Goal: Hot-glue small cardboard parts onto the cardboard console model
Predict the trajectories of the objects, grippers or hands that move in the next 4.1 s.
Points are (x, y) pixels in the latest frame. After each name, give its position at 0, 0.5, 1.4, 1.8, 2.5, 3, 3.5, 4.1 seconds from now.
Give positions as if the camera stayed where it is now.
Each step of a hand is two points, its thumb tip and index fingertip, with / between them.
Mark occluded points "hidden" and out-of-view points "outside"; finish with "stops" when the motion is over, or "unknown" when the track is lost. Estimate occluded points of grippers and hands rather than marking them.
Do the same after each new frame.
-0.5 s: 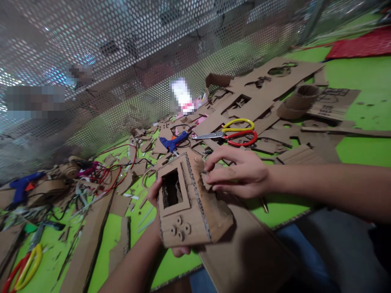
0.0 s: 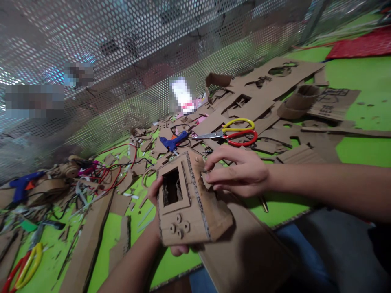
left hand: (190, 251)/(159, 183) (189, 257)/(157, 182) (189, 270)/(159, 188) (195, 258)/(161, 187) (195, 259)/(159, 186) (195, 256)/(159, 187) (196, 255)/(159, 188) unknown

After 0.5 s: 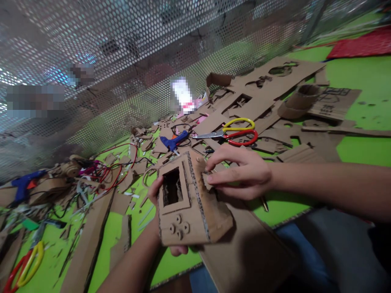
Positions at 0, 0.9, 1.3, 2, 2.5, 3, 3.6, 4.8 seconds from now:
left hand: (189, 256)/(157, 181) (189, 268)/(159, 186) (195, 256)/(161, 186) (195, 257)/(159, 185) (195, 255)/(159, 186) (196, 254)/(160, 187) unknown

